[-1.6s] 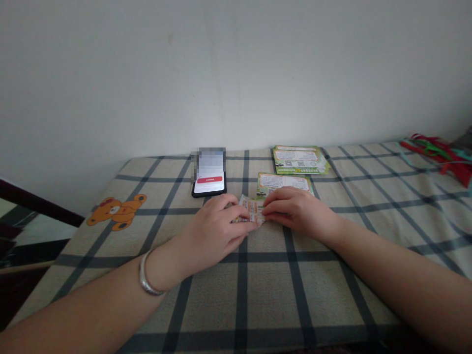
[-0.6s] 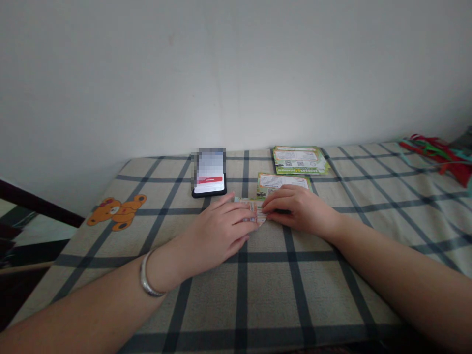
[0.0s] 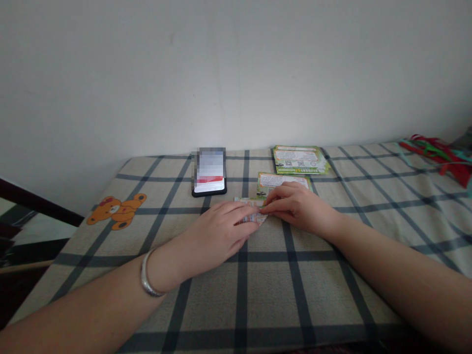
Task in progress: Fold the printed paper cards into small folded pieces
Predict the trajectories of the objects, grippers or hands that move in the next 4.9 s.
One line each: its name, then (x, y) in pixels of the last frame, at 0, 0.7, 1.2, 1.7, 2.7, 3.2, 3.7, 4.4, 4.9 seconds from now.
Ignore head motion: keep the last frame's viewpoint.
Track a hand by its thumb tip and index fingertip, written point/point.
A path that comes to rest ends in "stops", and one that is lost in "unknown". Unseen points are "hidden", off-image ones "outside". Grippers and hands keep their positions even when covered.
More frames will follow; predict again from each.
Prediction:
left hand: (251, 233)/(261, 225) (246, 236)/(261, 225) (247, 235)/(260, 226) (249, 234)/(256, 230) (249, 234)/(259, 229) (249, 234)/(261, 229) (249, 235)/(259, 232) (247, 235)/(260, 231) (249, 233)/(250, 227)
right hand: (270, 212)/(260, 214) (270, 217)/(261, 217) (269, 226)/(263, 227) (268, 226)/(266, 225) (281, 212)/(279, 215) (281, 209)/(281, 213) (279, 211)/(279, 212) (276, 207)/(280, 210) (269, 219)/(270, 220)

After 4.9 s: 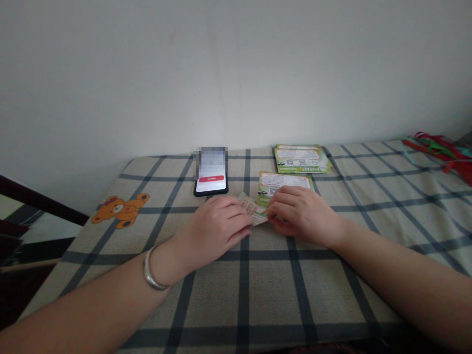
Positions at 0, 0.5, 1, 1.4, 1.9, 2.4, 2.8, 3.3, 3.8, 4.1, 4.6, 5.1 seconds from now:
folded printed paper card: (253, 209) (251, 208) (251, 209) (252, 209) (256, 212) (256, 212) (259, 215) stops
left hand: (250, 231)/(252, 225) (245, 224)/(243, 225) (244, 221)/(247, 219) (247, 224)/(246, 225) (245, 221)/(248, 223) (240, 219)/(245, 218) (243, 213)/(243, 217) (239, 209)/(240, 197) (245, 224)/(259, 211) (251, 237)/(264, 224) (248, 232)/(260, 220) (247, 234)/(260, 219)
right hand: (270, 218)/(272, 218) (270, 225)/(268, 220) (268, 224)/(266, 221) (265, 225)/(264, 222) (271, 209)/(264, 208) (275, 207)/(272, 206) (275, 208)/(271, 206) (272, 202)/(270, 195) (271, 203)/(268, 196) (272, 202)/(270, 193) (276, 224)/(269, 207) (280, 227)/(268, 214)

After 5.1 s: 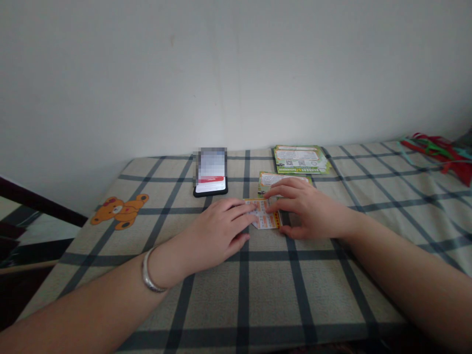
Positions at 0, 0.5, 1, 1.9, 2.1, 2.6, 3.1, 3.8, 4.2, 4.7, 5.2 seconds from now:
left hand: (246, 234)/(259, 220) (248, 235)/(257, 229) (248, 236)/(259, 231) (246, 235)/(259, 234) (247, 235)/(260, 229) (248, 233)/(264, 229) (248, 234)/(264, 228) (249, 234)/(265, 228) (248, 235)/(264, 227) (248, 237)/(262, 230) (247, 239)/(261, 230)
right hand: (280, 228)/(268, 215) (276, 224)/(269, 223) (274, 222)/(268, 223) (264, 215)/(260, 209) (264, 215)/(262, 209) (264, 216)/(267, 213) (264, 215)/(264, 212) (262, 215)/(267, 214) (267, 220)/(269, 220) (271, 226)/(268, 228) (270, 230)/(268, 230)

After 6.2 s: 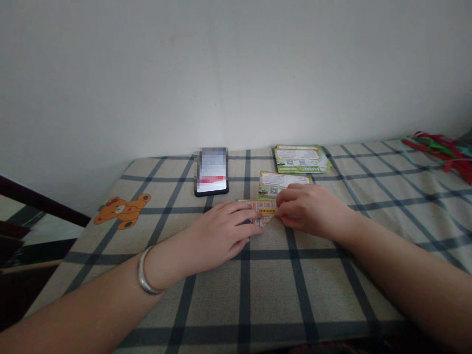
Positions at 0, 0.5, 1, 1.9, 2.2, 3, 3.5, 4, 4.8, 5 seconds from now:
left hand: (248, 236)/(262, 232) (247, 236)/(262, 232) (246, 236)/(263, 232) (247, 235)/(262, 229) (247, 234)/(257, 228) (234, 220)/(238, 213) (245, 230)/(253, 215) (251, 244)/(266, 224) (247, 237)/(257, 229) (247, 232)/(259, 224)
right hand: (283, 214)/(284, 218) (286, 213)/(286, 218) (287, 210)/(285, 214) (273, 223)/(270, 225) (283, 214)/(281, 217) (281, 213)/(280, 217) (277, 213)/(277, 213) (275, 212)/(268, 204) (275, 216)/(260, 195) (276, 213)/(262, 198)

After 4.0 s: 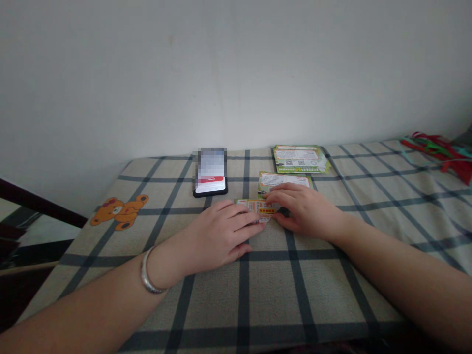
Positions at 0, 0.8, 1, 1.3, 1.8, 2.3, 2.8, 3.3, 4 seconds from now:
folded printed paper card: (259, 211) (257, 210) (257, 209) (260, 210) (260, 213) (262, 224) (257, 224) (252, 218) (251, 214)
left hand: (250, 246)/(265, 226) (246, 239)/(257, 231) (246, 234)/(258, 226) (245, 227)/(252, 223) (242, 224)/(253, 220) (245, 228)/(254, 224) (244, 223)/(247, 220) (248, 230)/(248, 214) (243, 230)/(250, 209)
right hand: (275, 214)/(267, 205) (274, 217)/(260, 197) (275, 214)/(262, 199) (280, 207)/(268, 199) (276, 212)/(264, 199) (276, 220)/(257, 204) (267, 221)/(255, 203) (260, 218)/(257, 199) (262, 217)/(261, 201)

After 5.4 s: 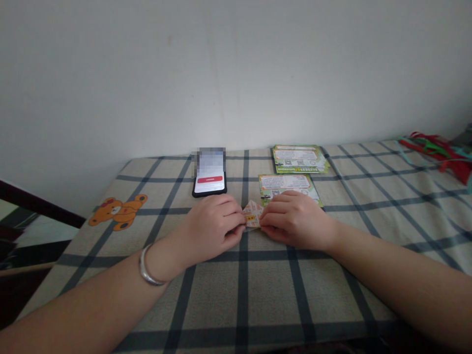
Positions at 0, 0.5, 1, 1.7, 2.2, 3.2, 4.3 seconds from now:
left hand: (244, 226)/(245, 226) (242, 224)/(244, 225) (244, 223)/(239, 225) (243, 218)/(232, 221) (243, 216)/(232, 221) (244, 222)/(247, 222) (242, 227)/(248, 223)
right hand: (262, 229)/(266, 227) (260, 232)/(261, 224) (260, 222)/(262, 223) (259, 215)/(262, 215) (258, 215)/(262, 216) (258, 215)/(261, 212) (272, 215)/(265, 213)

